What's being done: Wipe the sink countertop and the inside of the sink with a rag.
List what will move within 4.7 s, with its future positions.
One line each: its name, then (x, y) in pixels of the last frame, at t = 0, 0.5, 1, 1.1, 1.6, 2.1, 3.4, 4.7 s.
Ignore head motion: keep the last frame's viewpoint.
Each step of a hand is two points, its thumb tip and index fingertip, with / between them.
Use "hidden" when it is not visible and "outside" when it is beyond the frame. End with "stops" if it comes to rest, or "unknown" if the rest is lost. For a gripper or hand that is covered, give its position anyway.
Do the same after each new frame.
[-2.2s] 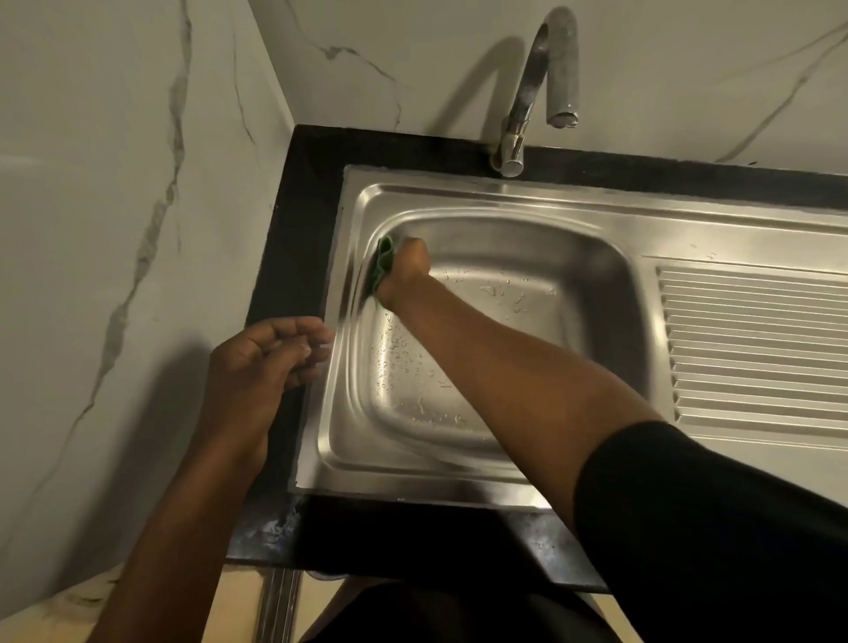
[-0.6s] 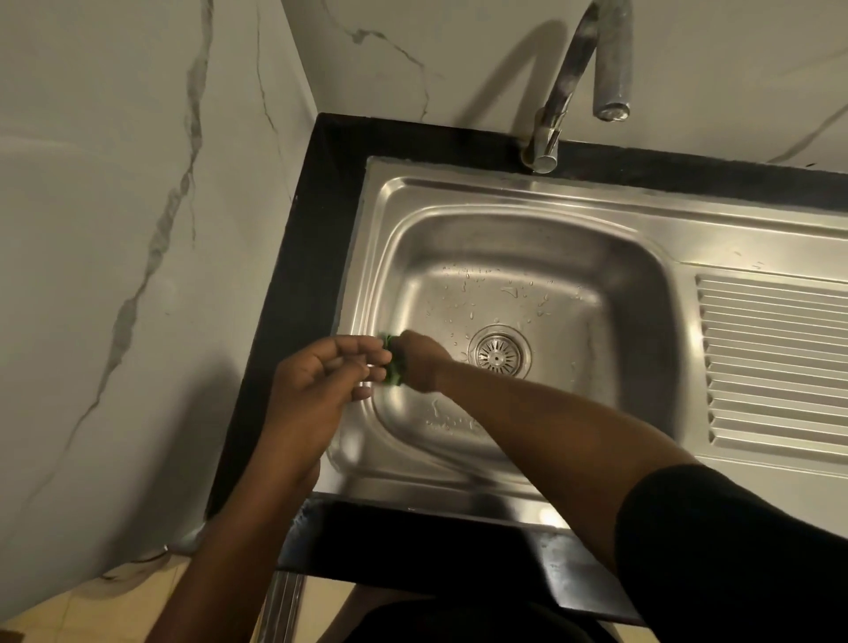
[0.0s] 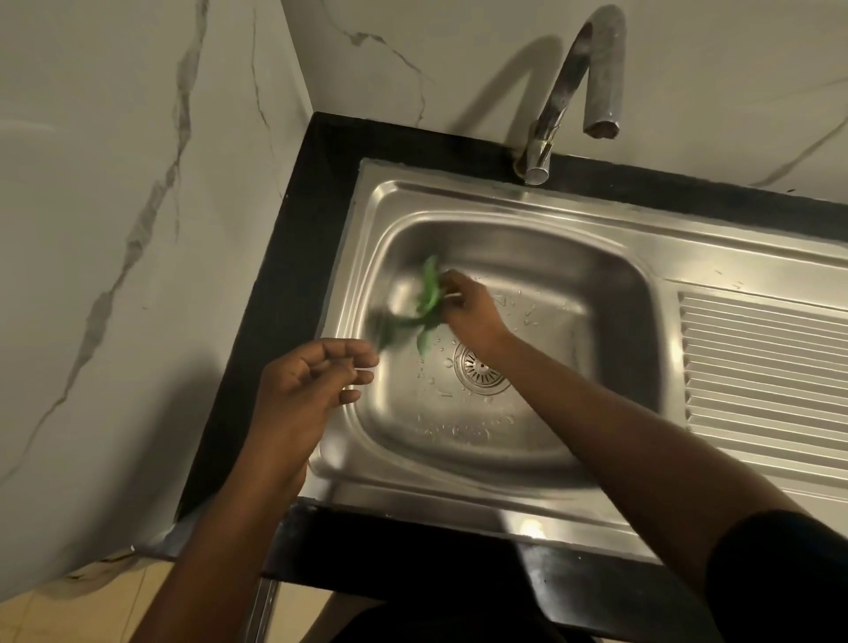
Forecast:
green rag: (421, 308) (588, 244) (421, 238) (428, 251) (574, 272) (570, 318) (485, 433) (553, 444)
left hand: (346, 369)/(364, 351) (343, 361)/(362, 345) (357, 367)/(378, 351) (360, 369)/(381, 351) (372, 368)/(394, 349) (370, 381)/(391, 366) (356, 395)/(377, 375) (386, 399)/(409, 379)
right hand: (441, 315)/(430, 292) (570, 257)/(598, 251) (413, 257)/(406, 240) (423, 266)/(408, 252) (568, 291)/(555, 280) (572, 322)/(582, 295) (500, 450)/(476, 446) (554, 435)/(551, 416)

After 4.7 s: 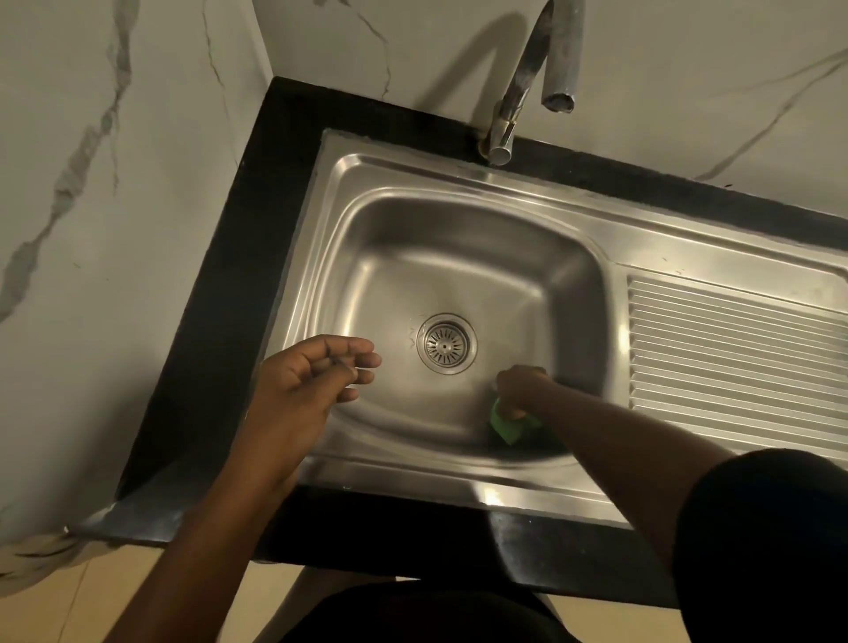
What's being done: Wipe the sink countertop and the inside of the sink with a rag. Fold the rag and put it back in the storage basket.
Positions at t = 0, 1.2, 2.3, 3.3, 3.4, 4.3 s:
green rag: (510, 420) (415, 308) (494, 266) (488, 389) (468, 404) (488, 388)
left hand: (345, 369)/(368, 349) (320, 380)/(342, 358) (321, 389)/(345, 369) (336, 390)/(361, 371) (343, 387)/(368, 370) (439, 386)/(426, 349)
right hand: (511, 411)/(509, 394) (430, 321)/(423, 301) (479, 281)/(482, 270) (480, 390)/(491, 385) (467, 401)/(473, 406) (517, 366)/(481, 365)

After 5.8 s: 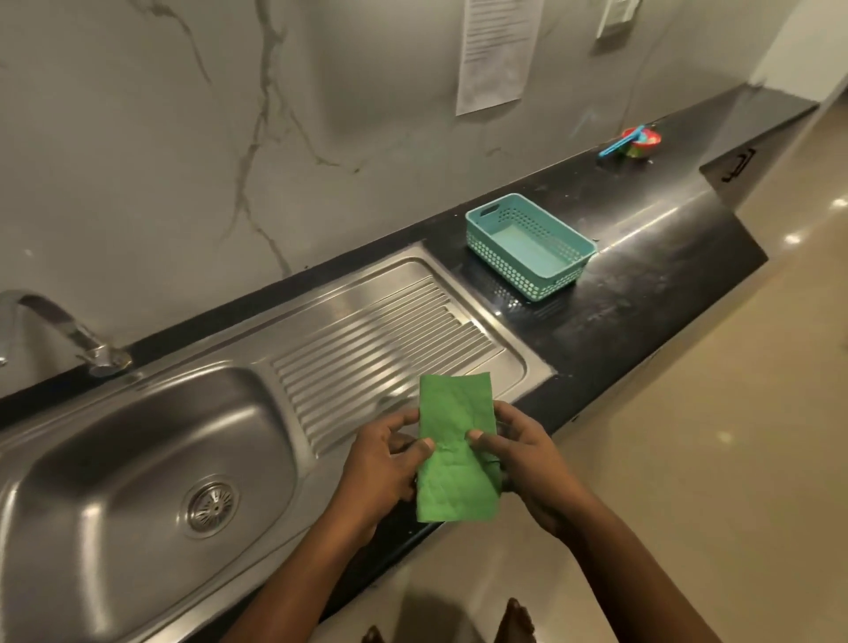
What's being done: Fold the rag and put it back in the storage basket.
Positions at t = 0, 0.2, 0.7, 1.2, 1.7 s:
green rag: (457, 447) (526, 410) (603, 318) (586, 243) (546, 232)
left hand: (429, 439)/(430, 408) (498, 403)/(493, 375) (574, 317)/(580, 298) (562, 244)/(558, 234) (525, 209)/(536, 223)
right hand: (474, 434)/(467, 406) (542, 399)/(531, 370) (618, 310)/(602, 287) (601, 231)/(588, 217) (558, 221)/(536, 215)

